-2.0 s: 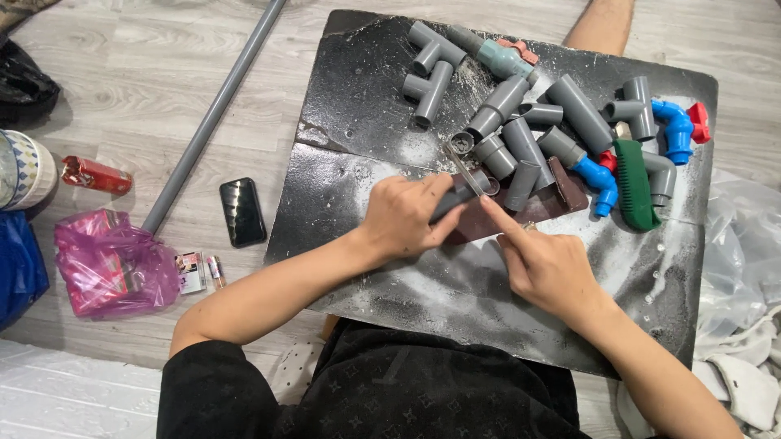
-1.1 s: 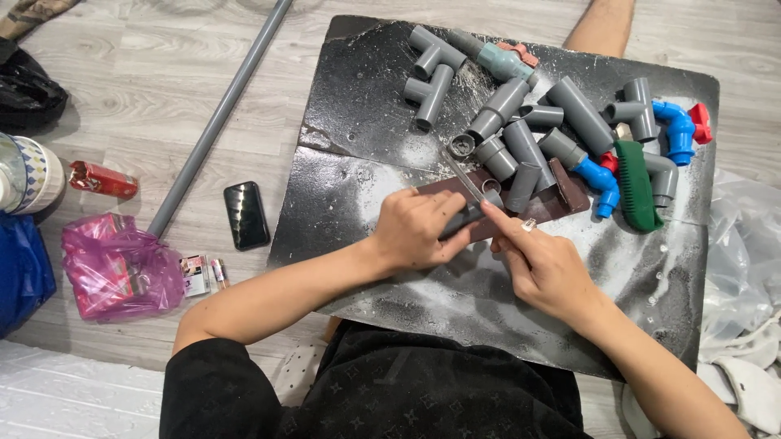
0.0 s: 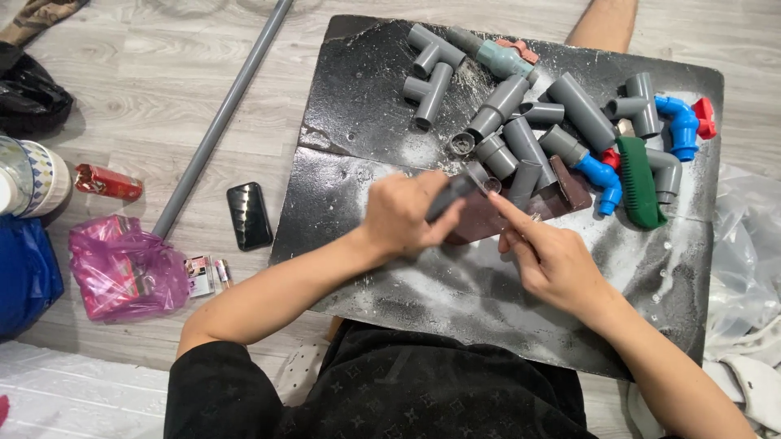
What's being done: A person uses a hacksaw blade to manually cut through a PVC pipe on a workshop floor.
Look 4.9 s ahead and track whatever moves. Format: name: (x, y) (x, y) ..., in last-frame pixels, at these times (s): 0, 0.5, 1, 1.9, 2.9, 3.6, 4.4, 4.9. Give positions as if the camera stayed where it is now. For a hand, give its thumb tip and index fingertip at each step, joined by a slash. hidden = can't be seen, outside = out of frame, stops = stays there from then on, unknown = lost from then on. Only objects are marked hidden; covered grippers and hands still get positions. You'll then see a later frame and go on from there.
hacksaw blade with black handle: (484, 190) (487, 188) (486, 189) (490, 184) (514, 223) (512, 228) (519, 238) (506, 219)
right hand: (515, 235)/(494, 193) (520, 236)/(495, 190) (518, 237)/(495, 192) (523, 232)/(498, 185) (546, 218)/(570, 242) (525, 259)/(527, 252) (653, 437)/outside (494, 250)/(506, 216)

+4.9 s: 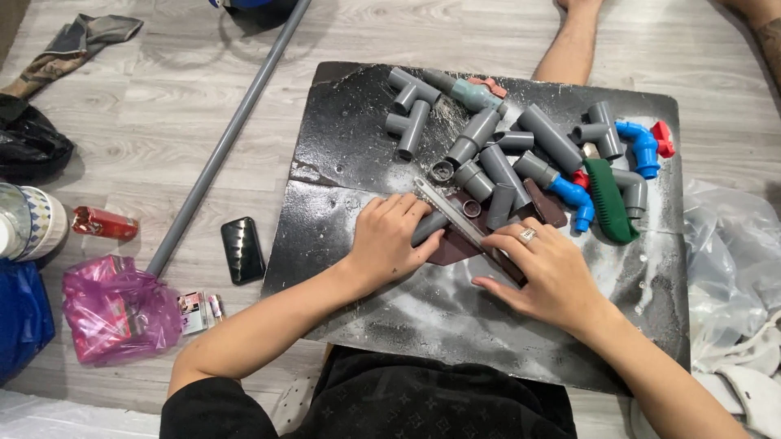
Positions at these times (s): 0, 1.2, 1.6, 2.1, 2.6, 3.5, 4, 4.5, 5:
short gray PVC pipe: (428, 226) (431, 206) (429, 206) (444, 227) (433, 215) (439, 219) (431, 213) (447, 238) (425, 203)
hacksaw blade with black handle: (486, 244) (481, 215) (478, 215) stops
left hand: (441, 232)/(428, 215) (439, 216)/(423, 197) (436, 215)/(422, 198) (448, 237)/(437, 223) (439, 230)/(424, 208) (443, 234)/(427, 215) (438, 226)/(422, 205) (451, 245)/(441, 228) (432, 212)/(415, 196)
right hand: (475, 273)/(483, 241) (509, 247)/(485, 215) (508, 249)/(482, 215) (505, 250)/(480, 217) (506, 247)/(480, 215) (505, 245)/(479, 214) stops

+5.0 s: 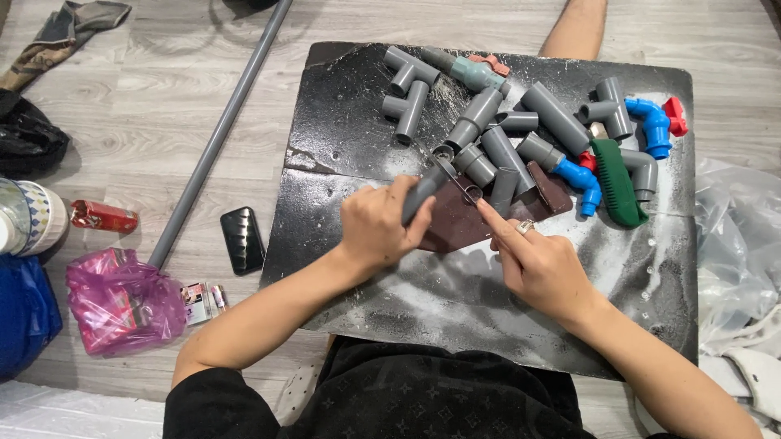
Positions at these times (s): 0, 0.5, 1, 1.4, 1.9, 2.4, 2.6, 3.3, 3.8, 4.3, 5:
short gray PVC pipe: (422, 190) (444, 216) (434, 203) (447, 223) (429, 194) (445, 213) (426, 191) (436, 204) (435, 201) (441, 226) (436, 209)
left hand: (429, 199)/(412, 183) (446, 227)/(436, 210) (439, 217)/(424, 202) (451, 233)/(441, 215) (433, 205)/(419, 184) (444, 223)/(436, 204) (428, 202)/(415, 182) (441, 216)/(430, 192) (440, 213)/(428, 192) (450, 231)/(442, 209) (448, 220)/(437, 199)

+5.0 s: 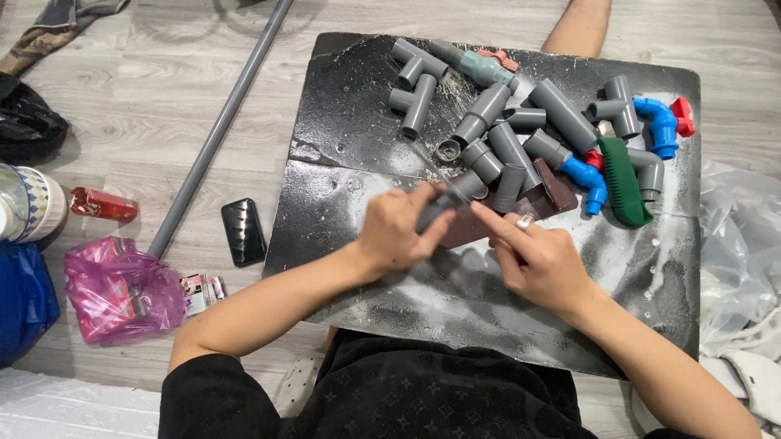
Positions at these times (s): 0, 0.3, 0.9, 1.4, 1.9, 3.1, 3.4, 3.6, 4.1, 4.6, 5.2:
short gray PVC pipe: (443, 204) (430, 192) (444, 202) (430, 188) (460, 233) (451, 215) (433, 191) (445, 206) (444, 205) (442, 202) (439, 195)
left hand: (455, 215)/(444, 194) (442, 200)/(429, 180) (451, 209)/(443, 188) (439, 200)/(427, 179) (466, 240)/(462, 215) (455, 224)/(449, 202) (438, 204)/(429, 182) (450, 217)/(442, 194) (449, 215)/(440, 194) (447, 211)/(438, 191) (445, 203)/(435, 185)

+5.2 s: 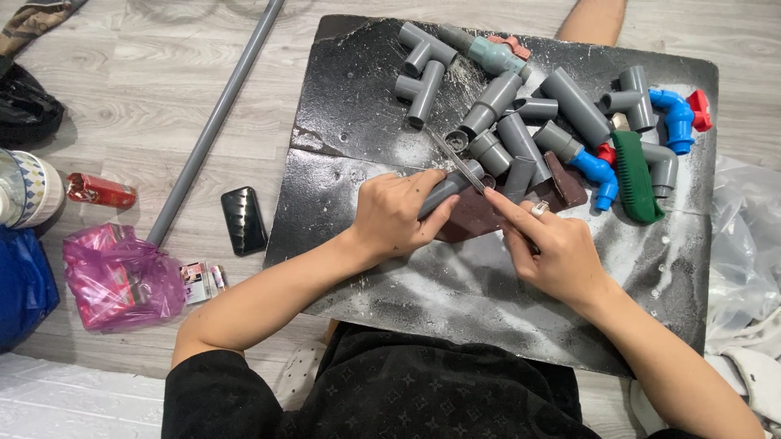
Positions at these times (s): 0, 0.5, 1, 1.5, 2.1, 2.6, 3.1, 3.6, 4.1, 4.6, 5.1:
short gray PVC pipe: (445, 189) (444, 194) (451, 199) (437, 186) (451, 198) (452, 207) stops
left hand: (452, 198)/(441, 179) (451, 204)/(443, 186) (453, 212)/(445, 189) (442, 196)/(431, 174) (457, 207)/(446, 188) (458, 213)/(445, 196) stops

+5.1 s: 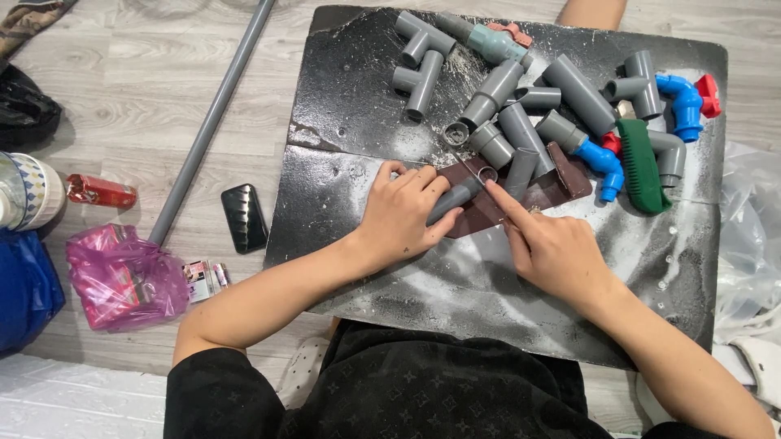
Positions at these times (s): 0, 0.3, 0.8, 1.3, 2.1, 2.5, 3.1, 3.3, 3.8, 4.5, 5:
short gray PVC pipe: (451, 200) (448, 198) (457, 201) (459, 202) (437, 185) (447, 193) (438, 184) (456, 206) (437, 177) (449, 197) (446, 190)
left hand: (457, 208)/(444, 191) (455, 205)/(439, 192) (465, 208)/(448, 195) (464, 208)/(448, 195) (449, 191)/(430, 179) (456, 199)/(439, 185) (448, 188)/(429, 175) (463, 214)/(447, 200) (449, 183)/(430, 169) (460, 203)/(444, 187) (455, 194)/(438, 180)

